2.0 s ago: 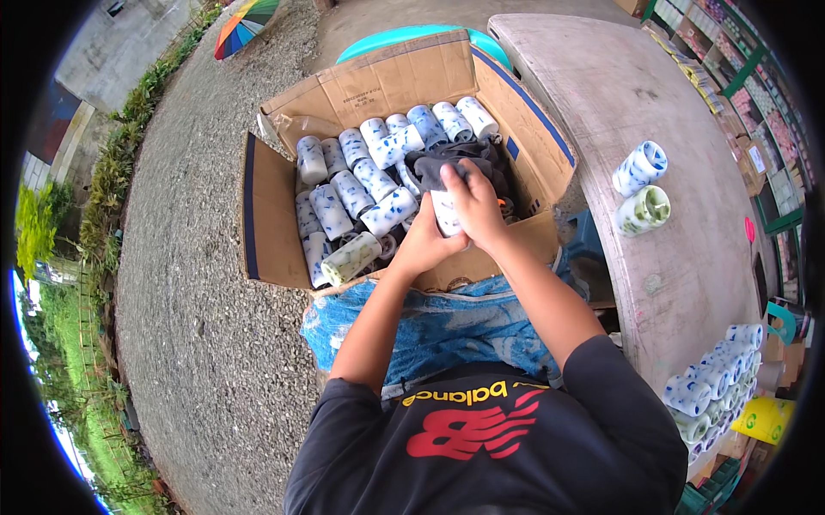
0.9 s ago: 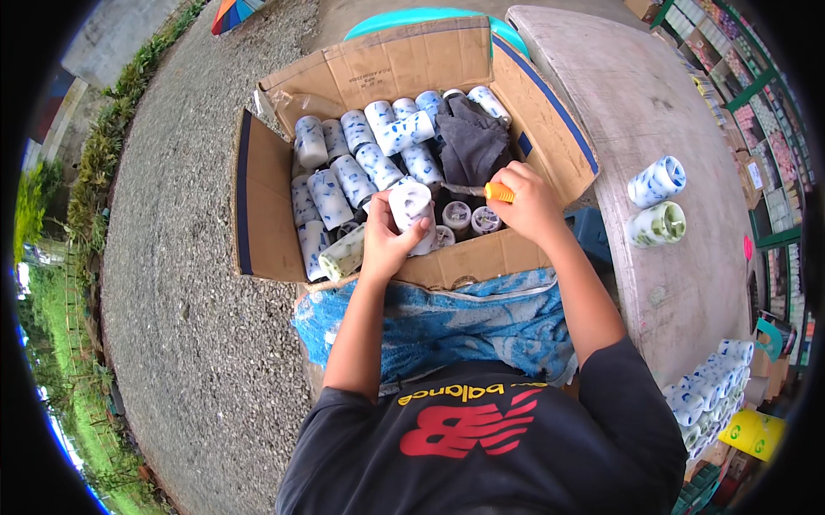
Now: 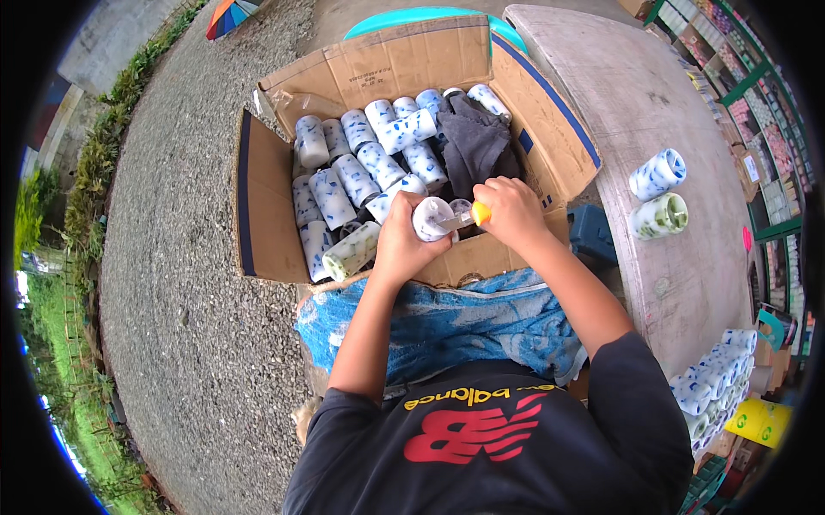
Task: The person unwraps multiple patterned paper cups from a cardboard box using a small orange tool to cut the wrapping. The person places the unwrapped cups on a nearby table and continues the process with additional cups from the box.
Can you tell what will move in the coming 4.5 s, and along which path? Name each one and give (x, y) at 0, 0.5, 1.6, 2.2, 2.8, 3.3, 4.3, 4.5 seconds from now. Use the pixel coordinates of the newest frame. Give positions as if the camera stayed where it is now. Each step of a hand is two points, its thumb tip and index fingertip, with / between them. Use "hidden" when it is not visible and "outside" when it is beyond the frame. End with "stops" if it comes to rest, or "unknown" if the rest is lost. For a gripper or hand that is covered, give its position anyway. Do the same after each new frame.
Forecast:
white candle with purple flecks: (433, 219) (421, 210) (423, 214) (411, 211) (410, 200) (429, 218) (425, 212) (431, 220)
orange utility knife: (478, 212) (478, 192) (470, 209) (469, 183) (461, 201) (471, 214) (468, 208) (471, 181)
left hand: (449, 233)/(423, 204) (439, 223)/(411, 200) (439, 225)/(412, 205) (430, 223)/(409, 203) (424, 217)/(408, 188) (449, 235)/(429, 190) (444, 225)/(418, 200) (447, 231)/(424, 203)
right hand: (480, 208)/(483, 201) (478, 196)/(486, 189) (470, 214)/(476, 206) (469, 190)/(475, 183) (457, 210)/(467, 198) (467, 210)/(477, 205) (463, 209)/(472, 200) (475, 189)/(484, 186)

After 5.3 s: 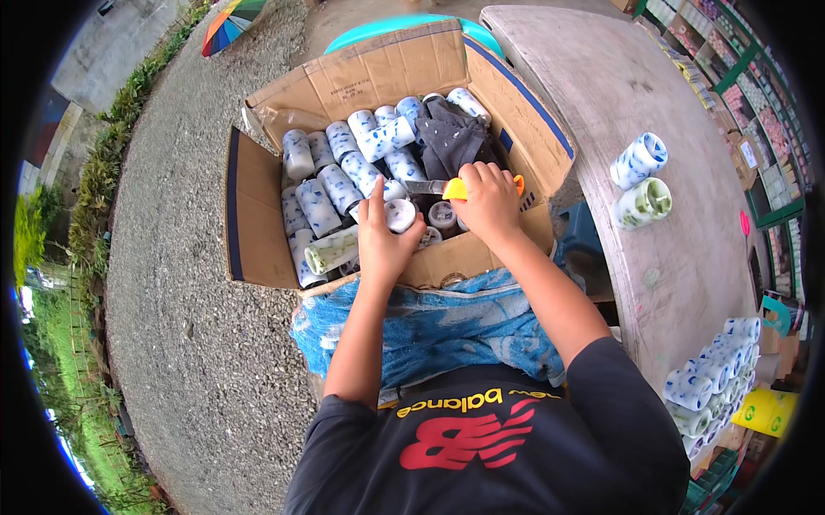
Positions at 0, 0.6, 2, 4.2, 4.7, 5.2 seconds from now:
white candle with purple flecks: (400, 215) (388, 208) (376, 211) (687, 275) (784, 356) (750, 362)
orange utility knife: (456, 188) (455, 193) (437, 200) (467, 201) stops
white candle with blue flecks: (638, 160) (638, 160) (638, 160) (751, 312) stops
white candle with green flecks: (642, 203) (642, 203) (642, 203) (750, 343) stops
left hand: (419, 220)/(382, 178) (344, 203)/(355, 189) (386, 221)/(385, 188) (705, 289)/(702, 253) (786, 312)/(777, 282) (758, 303)/(747, 308)
right hand: (453, 192)/(464, 183) (454, 202)/(466, 191) (442, 201)/(439, 194) (744, 324)/(750, 295) (780, 352)/(793, 330) (753, 373)/(755, 348)

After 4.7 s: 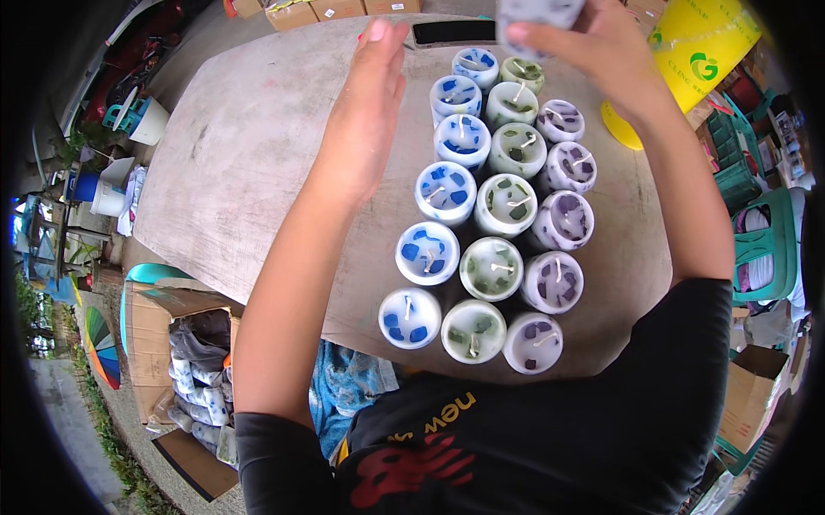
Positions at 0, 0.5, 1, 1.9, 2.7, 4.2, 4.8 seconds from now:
white candle with purple flecks: (536, 22) (565, 88) (518, 122) hidden hidden hidden hidden
dark grey cloth: (200, 339) (200, 339) (200, 339) (200, 339) (180, 343) (201, 330) (195, 331)
orange utility knife: (227, 361) (227, 361) (227, 361) (227, 361) (233, 354) (195, 406) (192, 391)
left hand: (386, 27)/(399, 20) (411, 78)/(456, 79) (200, 161)/(297, 98) (177, 441)/(168, 412) (240, 364)/(235, 353) (195, 427)/(187, 420) (280, 327)/(277, 306)
right hand: (522, 34)/outside (586, 87)/(551, 69) outside (188, 432)/(169, 422) (162, 315)/(168, 311) (217, 336)/(213, 316) (205, 321)/(188, 300)

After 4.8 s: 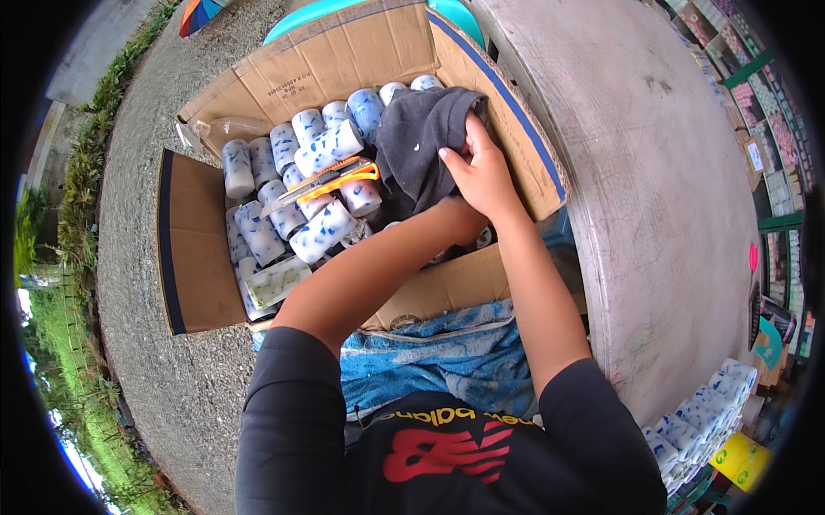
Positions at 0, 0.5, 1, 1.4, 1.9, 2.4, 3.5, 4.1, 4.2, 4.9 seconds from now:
white candle with brown flecks: hidden hidden (389, 208) (332, 238) (443, 217) (454, 238) stops
white candle with green flecks: (278, 282) (278, 282) (278, 282) (278, 282) (278, 282) (278, 282) (278, 282) (283, 281) (283, 283) (259, 295)
left hand: (470, 240)/(486, 222) (470, 238)/(489, 212) (375, 214)/(386, 177) (314, 203)/(362, 206) (464, 236)/(442, 196) (337, 253)/(335, 238) outside (279, 306)/(251, 271) (281, 304)/(252, 272) (257, 299)/(231, 271)
right hand: (443, 150)/(454, 108) (443, 148)/(456, 110) (449, 128)/(442, 115) (452, 133)/(441, 120) (459, 93)/(443, 91) (453, 87)/(437, 80) (458, 146)/(442, 116) (431, 147)/(439, 133) stops

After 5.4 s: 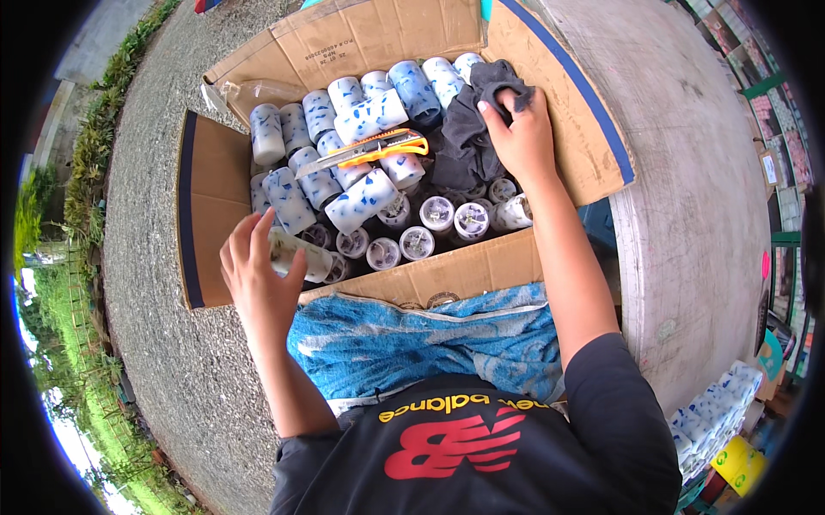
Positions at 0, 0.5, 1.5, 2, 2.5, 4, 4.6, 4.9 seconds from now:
dark grey cloth: (474, 126) (475, 120) (473, 135) (481, 146) (474, 165) (442, 209) (444, 200) (477, 145)
white candle with purple flecks: (437, 214) (438, 210) (439, 202) (435, 182) (431, 184) (405, 173) (415, 147) (456, 198)
left hand: (299, 252)/(278, 213) (461, 239)/(478, 203) (461, 202)/(449, 170) (448, 195)/(420, 157) (452, 202)/(421, 160) (377, 147)/(425, 140) (383, 151)/(401, 136) (454, 225)/(453, 184)
right hand: (487, 105)/(493, 96) (523, 80)/(504, 74) (481, 128)/(459, 125) (448, 170)/(449, 165) (481, 174)/(464, 165) (418, 237)/(413, 212) (430, 218)/(424, 191) (451, 158)/(449, 163)

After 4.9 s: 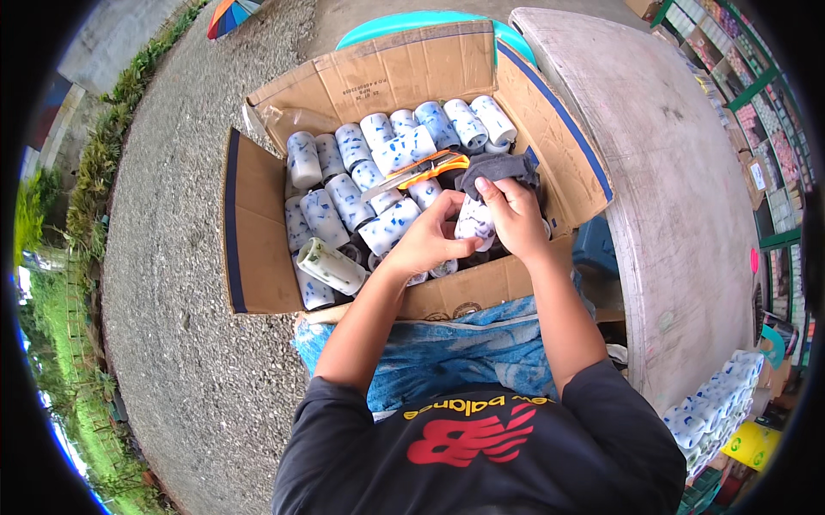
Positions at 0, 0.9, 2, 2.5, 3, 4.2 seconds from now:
dark grey cloth: (500, 174) (512, 185) stops
orange utility knife: (420, 173) (435, 179) (451, 236) (468, 208) (485, 203) (444, 212)
white candle with purple flecks: (476, 223) (394, 225) (412, 237) (368, 232) (425, 237) (616, 267)
left hand: (477, 244)/(474, 210) (420, 235)/(382, 207) (423, 247)/(393, 218) (369, 225)/(346, 202) (390, 246)/(417, 222) (617, 306)/(620, 251)
right hand: (475, 186)/(472, 191) (450, 179)/(446, 162) (459, 224)/(465, 216) (458, 210)/(466, 204) (452, 193)/(439, 193) (441, 226)/(447, 191)

